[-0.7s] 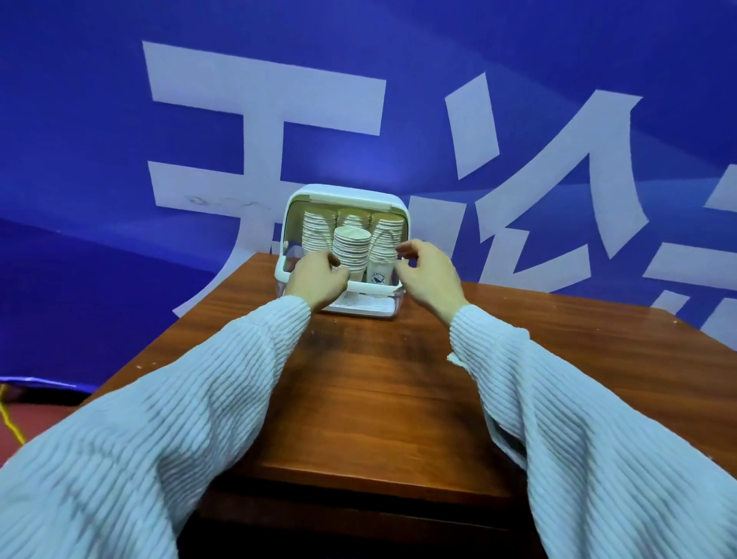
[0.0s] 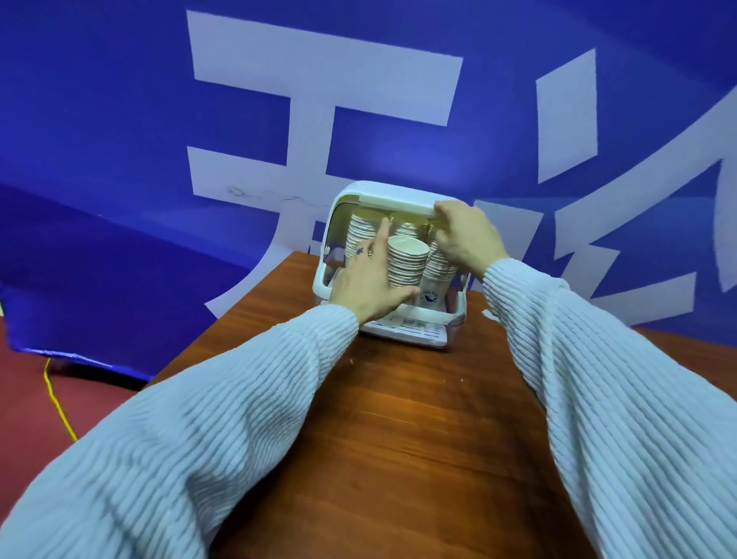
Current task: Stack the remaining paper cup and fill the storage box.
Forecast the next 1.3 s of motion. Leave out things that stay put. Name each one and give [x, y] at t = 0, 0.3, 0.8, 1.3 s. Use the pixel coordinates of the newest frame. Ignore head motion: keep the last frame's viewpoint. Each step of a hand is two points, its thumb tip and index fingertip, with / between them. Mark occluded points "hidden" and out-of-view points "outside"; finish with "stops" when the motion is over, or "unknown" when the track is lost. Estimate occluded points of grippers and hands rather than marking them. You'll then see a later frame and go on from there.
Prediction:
clear storage box lid with white handle: [395, 207] [396, 206] [396, 224] [401, 258]
left hand: [418, 290]/[383, 220] [413, 275]/[381, 240] [416, 277]/[374, 274] [383, 301]/[367, 310]
right hand: [447, 232]/[440, 220] [447, 237]/[437, 212] [436, 243]/[434, 242] [424, 308]/[423, 295]

